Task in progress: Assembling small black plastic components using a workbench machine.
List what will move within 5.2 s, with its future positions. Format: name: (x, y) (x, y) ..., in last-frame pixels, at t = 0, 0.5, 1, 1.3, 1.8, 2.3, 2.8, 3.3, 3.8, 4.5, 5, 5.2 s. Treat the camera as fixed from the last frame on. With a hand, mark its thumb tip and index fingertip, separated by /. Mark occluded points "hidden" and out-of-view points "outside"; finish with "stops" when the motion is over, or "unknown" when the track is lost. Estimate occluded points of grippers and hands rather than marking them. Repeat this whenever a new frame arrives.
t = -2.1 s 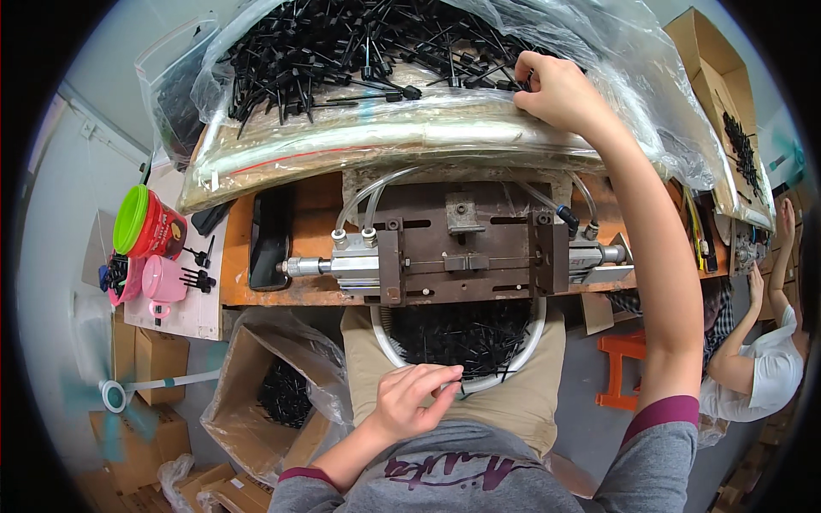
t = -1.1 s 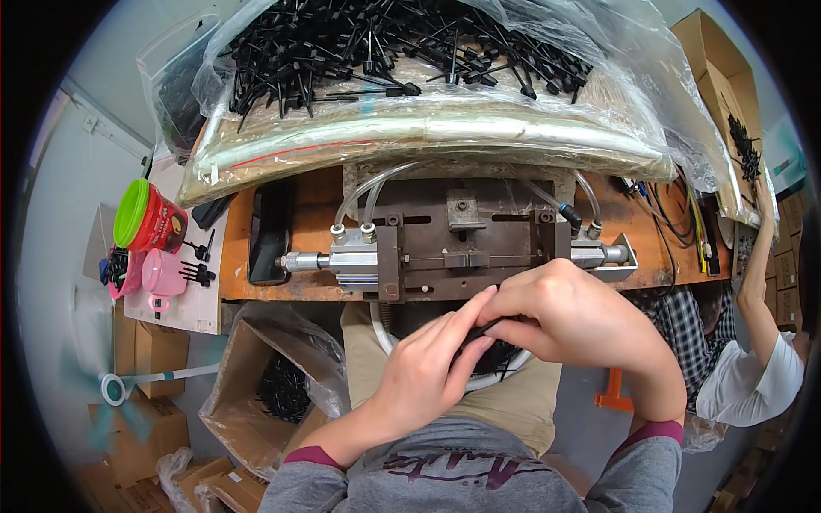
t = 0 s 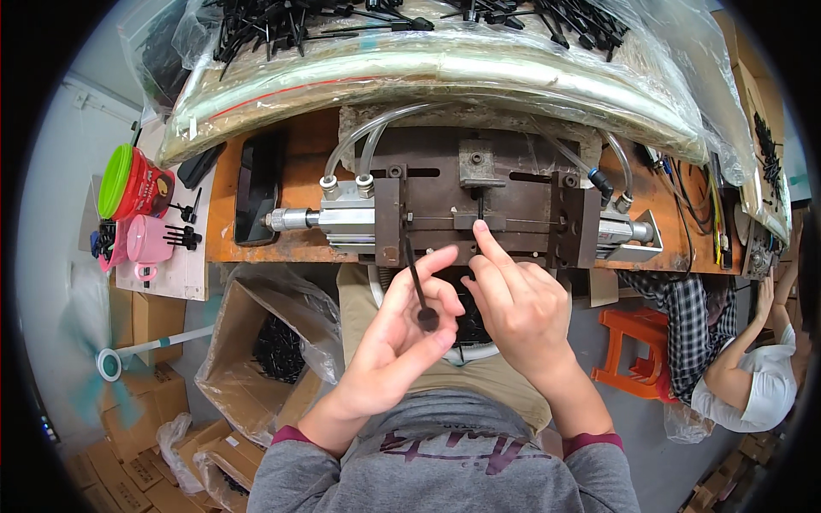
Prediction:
black plastic pin with round head: (419, 289) (433, 272) (478, 229) (484, 210) (480, 211) (475, 239) hidden hidden hidden hidden hidden hidden
left hand: (451, 327)/(446, 252) (440, 339)/(430, 289) (471, 308)/(475, 282) (476, 287)/(479, 267) (475, 284)/(478, 266) (506, 427)/(564, 333) outside outside (501, 498)/outside (480, 506)/outside (398, 281)/(421, 279) (396, 271)/(427, 275)
right hand: (483, 285)/(485, 268) (489, 280)/(487, 270) (476, 350)/(480, 328) (474, 364)/(477, 338) (468, 360)/(470, 337) (481, 357)/(485, 350) (468, 356)/(472, 349) (464, 362)/(468, 354) stops

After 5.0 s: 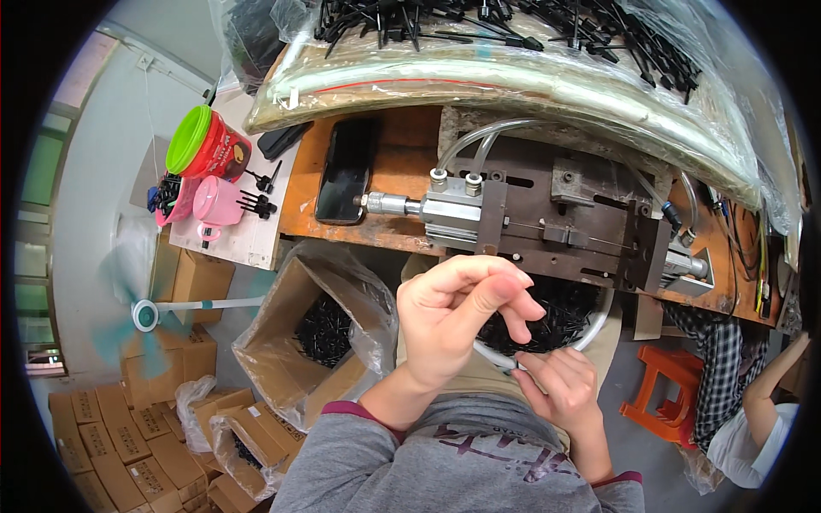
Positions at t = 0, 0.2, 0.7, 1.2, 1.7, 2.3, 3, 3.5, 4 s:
left hand: (503, 275)/(519, 277) (498, 267)/(521, 275) (503, 296)/(502, 288) (506, 301)/(498, 292) (522, 315)/(511, 312) (540, 335)/(509, 329) (535, 304)/(560, 307) (538, 317)/(562, 319) (543, 341)/(550, 340)
right hand: (518, 371)/(524, 357) (519, 371)/(525, 357) (522, 372)/(524, 358) (523, 371)/(523, 360) (526, 370)/(524, 358) (538, 363)/(551, 330) (566, 324)/(571, 291) (569, 330)/(571, 304) (564, 339)/(561, 331)

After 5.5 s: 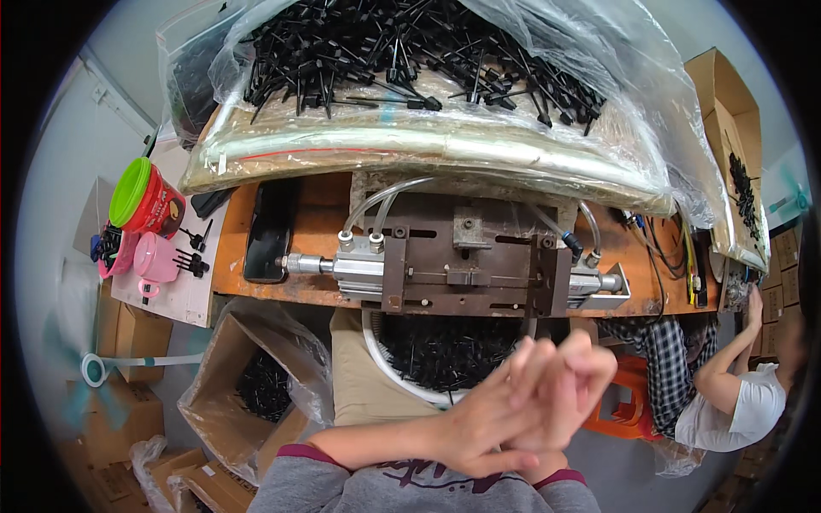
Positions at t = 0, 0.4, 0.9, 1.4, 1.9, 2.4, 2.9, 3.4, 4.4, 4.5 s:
bunch of black plastic pins: hidden hidden hidden hidden hidden (498, 94) (502, 109) (574, 77) (457, 332) (458, 333)
left hand: (534, 468)/(567, 394) (544, 488)/(585, 458) (524, 475)/(561, 369) (534, 462)/(564, 412) (474, 412)/(446, 423) (459, 396)/(444, 416) (460, 396)/(450, 414) (465, 397)/(459, 408) (443, 301)/(499, 303) (446, 304)/(494, 306)
right hand: (567, 385)/(578, 360) (648, 379)/(609, 348) (543, 484)/(580, 365) (631, 374)/(652, 299) (503, 100)/(532, 82) (490, 104)/(493, 80) (498, 115)/(486, 92) (581, 68)/(568, 55) (461, 376)/(466, 347) (464, 377)/(470, 349)

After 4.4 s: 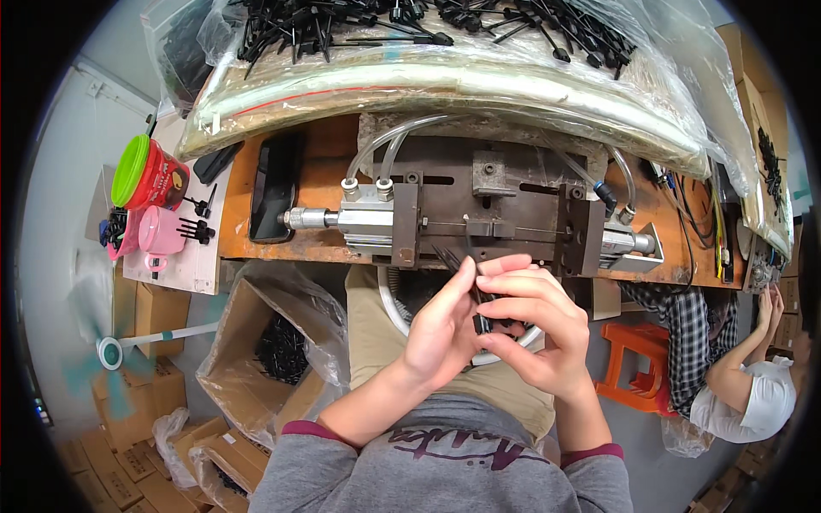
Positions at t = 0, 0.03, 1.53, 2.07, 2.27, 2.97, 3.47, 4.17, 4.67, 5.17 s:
black plastic pin with round head: hidden hidden hidden hidden hidden hidden (425, 299) (468, 247) (492, 216) (490, 220)
black plastic pin with round head: hidden hidden hidden hidden hidden hidden (415, 306) (442, 295) (434, 279) (468, 310)
bunch of black plastic pins: (475, 290) (476, 290) (395, 293) (438, 296) (443, 293) (420, 301) hidden hidden hidden hidden
left hand: (459, 255)/(521, 258) (461, 258)/(516, 261) (417, 292)/(451, 267) (456, 290)/(472, 307) (459, 291)/(473, 307) (415, 292)/(449, 303) (370, 274)/(451, 285) (421, 275)/(479, 273) (448, 334)/(438, 251) (459, 379)/(455, 341)
right hand: (479, 340)/(485, 308) (482, 342)/(489, 310) (491, 324)/(483, 296) (474, 361)/(452, 346) (466, 359)/(455, 334) (492, 300)/(494, 280) (491, 290)/(491, 270) (465, 365)/(463, 336) (492, 292)/(494, 270) (491, 290)/(489, 270)

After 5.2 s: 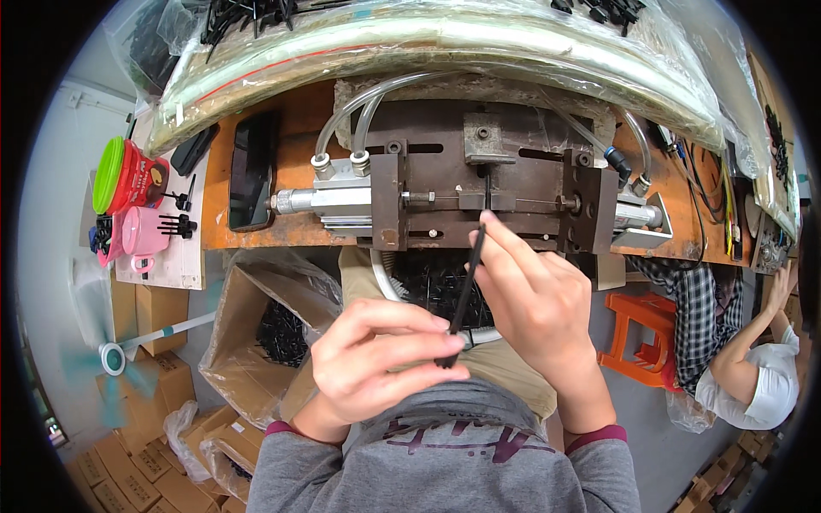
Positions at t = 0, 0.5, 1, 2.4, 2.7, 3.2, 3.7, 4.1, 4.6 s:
black plastic pin with round head: (464, 298) (490, 334) (491, 347) (489, 341) (490, 339) (490, 328) (480, 213) (487, 190) (489, 194)
left hand: (457, 374)/(450, 335) (474, 391)/(473, 362) (468, 405)/(471, 378) (468, 400)/(472, 372) (467, 397)/(470, 368) (473, 393)/(466, 363) (483, 300)/(477, 276) (490, 268)/(488, 249) (515, 300)/(510, 251)
right hand: (491, 272)/(488, 249) (511, 272)/(493, 277) (558, 251)/(532, 255) (529, 291)/(504, 289) (525, 292)/(501, 289) (509, 295)/(492, 299) (528, 293)/(519, 277) (507, 315)/(497, 309) (496, 318)/(486, 313)

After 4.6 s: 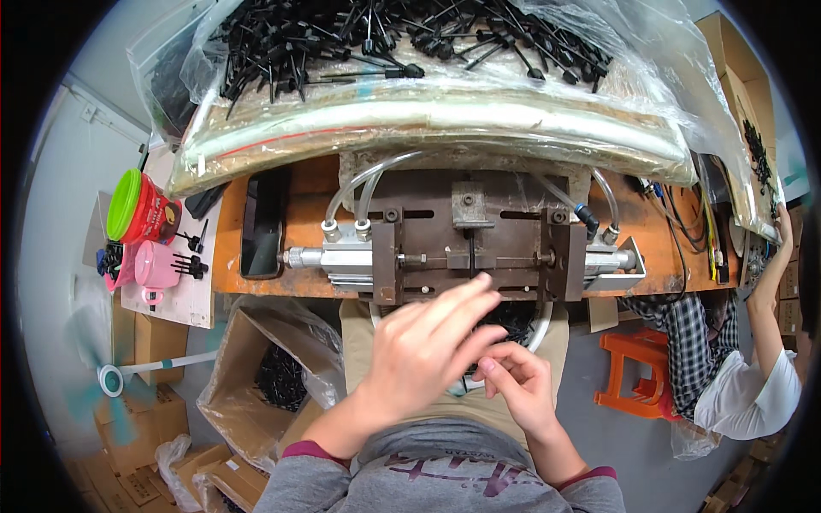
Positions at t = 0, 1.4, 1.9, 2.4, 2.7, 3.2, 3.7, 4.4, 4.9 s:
left hand: (497, 344)/(491, 302) (508, 398)/outside (477, 372)/(455, 398) (467, 388)/(453, 371) (475, 406)/(447, 386) (449, 376)/(436, 377) (428, 361)/(418, 359) (432, 358)/(439, 355) (442, 373)/(443, 370)
right hand: (483, 362)/(474, 357) (462, 375)/(456, 373) (474, 368)/(466, 363) (465, 370)/(457, 365) (460, 371)/(452, 366) (456, 367)/(448, 361) (458, 366)/(450, 362) (459, 367)/(450, 361) (496, 327)/(491, 318)

